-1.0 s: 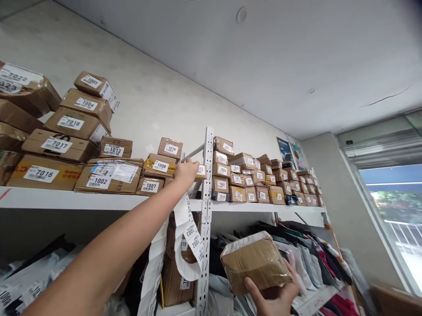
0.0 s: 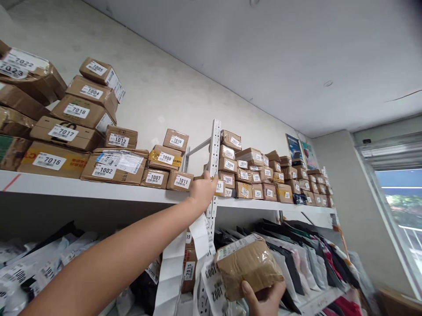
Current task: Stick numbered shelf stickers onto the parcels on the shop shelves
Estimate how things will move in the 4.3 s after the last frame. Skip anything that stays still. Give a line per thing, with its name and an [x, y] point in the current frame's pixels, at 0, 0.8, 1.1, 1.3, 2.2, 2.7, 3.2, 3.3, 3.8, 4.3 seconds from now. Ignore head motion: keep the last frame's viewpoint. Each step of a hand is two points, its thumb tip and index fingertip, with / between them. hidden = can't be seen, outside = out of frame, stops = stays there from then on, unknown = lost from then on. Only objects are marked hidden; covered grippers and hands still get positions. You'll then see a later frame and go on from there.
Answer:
flat brown box labelled 1013: [214, 186] [201, 186] stops
taped brown box labelled 1014: [249, 266] [219, 175] [153, 108] [148, 114] [144, 137] stops
long brown box labelled 1015: hidden [116, 253] [116, 253] [116, 253] [116, 253] [120, 250] [158, 206] [165, 199] [195, 165] [192, 170]
long strip of numbered stickers: [194, 259] [165, 252] [97, 239] [69, 221] [9, 240] [29, 239] [51, 238] [56, 238] [105, 270] outside
left hand: [205, 185]/[214, 176] [175, 198]/[178, 185] [118, 179]/[123, 167] [106, 146]/[109, 133] [99, 139]/[100, 124] unknown
right hand: [247, 273]/[271, 261] [210, 178]/[239, 182] [141, 116]/[175, 116] [139, 119]/[166, 112] [128, 174]/[141, 157] [102, 278]/[123, 244] unknown

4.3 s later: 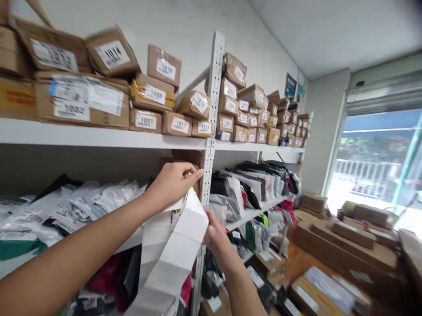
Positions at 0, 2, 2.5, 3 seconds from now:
long strip of numbered stickers: [171, 259] [152, 305] outside [237, 300]
left hand: [205, 170]/[194, 184] [189, 221]/[177, 249] [224, 221]/[219, 239] [225, 284]/[223, 290]
right hand: [205, 226]/[194, 212] [228, 310]/outside outside/[206, 308] outside/[248, 301]

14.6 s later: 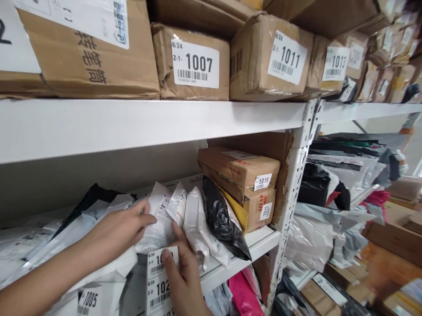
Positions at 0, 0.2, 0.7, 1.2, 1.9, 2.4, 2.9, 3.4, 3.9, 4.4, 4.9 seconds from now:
long strip of numbered stickers: [158, 283] [147, 299] outside outside outside [139, 311] [136, 292] [132, 302] [140, 305] outside outside
number sticker 1019: [162, 259] [164, 253] [159, 252] [153, 221] [160, 227] hidden hidden hidden hidden hidden hidden
number sticker 1022: [160, 290] [161, 282] [154, 284] [150, 239] [155, 268] [167, 238] [162, 234] [159, 232] [161, 233] [163, 238] hidden
number sticker 1023: hidden outside outside [148, 263] [160, 302] [160, 266] [155, 259] [155, 255] [160, 251] [182, 301] [162, 294]
white plastic mailer: [156, 219] [153, 206] [154, 204] [157, 200] [160, 208] [160, 197] [156, 198] hidden hidden hidden hidden
small white plastic mailer: [177, 205] [177, 205] [177, 205] [177, 205] [177, 205] [173, 206] [171, 207] [171, 208] [170, 205] [170, 219] [168, 196]
puffy white plastic mailer: [194, 224] [194, 224] [194, 224] [194, 224] [194, 224] [194, 224] [194, 224] [194, 224] [194, 224] [194, 224] [195, 214]
left hand: [141, 227]/[154, 224] [139, 234]/[161, 231] [129, 243]/[169, 215] [155, 226]/[148, 227] [154, 228]/[156, 212] [151, 222]/[157, 228] [153, 222]/[144, 235] [167, 226]/[153, 229] [165, 227]/[157, 230] [159, 236]/[170, 215] [190, 233]/[206, 216]
right hand: [167, 250]/[162, 247] [170, 246]/[164, 238] [159, 241]/[154, 251] [153, 224]/[154, 241] [156, 265]/[158, 274] [174, 236]/[168, 233] [167, 229]/[162, 230] [168, 229]/[163, 236] [169, 230]/[164, 233] [183, 302]/[182, 299] [174, 300]/[170, 291]

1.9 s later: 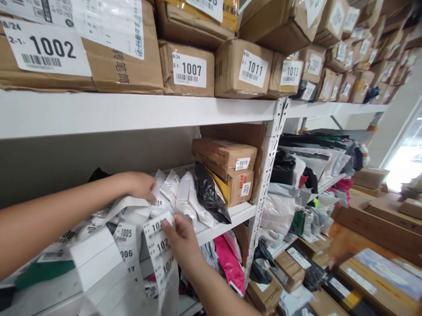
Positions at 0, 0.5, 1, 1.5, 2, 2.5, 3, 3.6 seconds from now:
long strip of numbered stickers: [142, 263] [145, 256] [142, 245] [139, 252] [146, 254] [164, 279] [159, 273] [170, 257]
number sticker 1022: [158, 226] [165, 208] [161, 207] [158, 206] [160, 207] [162, 211] hidden hidden
number sticker 1023: [162, 246] [161, 227] [156, 224] [156, 222] [160, 219] [178, 247] [163, 241] [184, 209]
white plastic mailer: [158, 190] [158, 179] [156, 179] hidden hidden hidden hidden hidden
small white plastic mailer: [171, 188] [170, 188] [169, 188] [168, 189] [167, 188] [167, 198] [166, 179] hidden
left hand: [154, 203]/[155, 192] [152, 198]/[156, 203] [153, 197]/[147, 207] [165, 201]/[153, 204] [163, 203]/[156, 205] [159, 209]/[167, 194] [184, 207]/[197, 195] [180, 200]/[186, 205]
right hand: [158, 222]/[159, 231] [171, 205]/[166, 206] [165, 202]/[160, 205] [165, 204]/[161, 210] [167, 204]/[162, 207] [179, 247]/[178, 247] [172, 245]/[169, 240] [185, 210]/[182, 211]

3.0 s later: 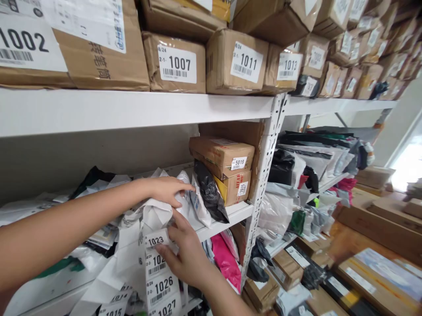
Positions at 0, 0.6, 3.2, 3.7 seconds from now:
long strip of numbered stickers: [152, 272] [163, 257] [191, 235] [200, 234]
number sticker 1023: [156, 241] [179, 209] hidden hidden
puffy white plastic mailer: [185, 193] [185, 190] [183, 207] hidden
black plastic mailer: [210, 191] [210, 191] [222, 190] [229, 193]
left hand: [179, 206]/[193, 194] [176, 199]/[182, 205] [169, 211]/[185, 215] unknown
right hand: [164, 245]/[161, 240] [180, 209]/[177, 211] [198, 251]/[201, 248] [203, 247]/[212, 255]

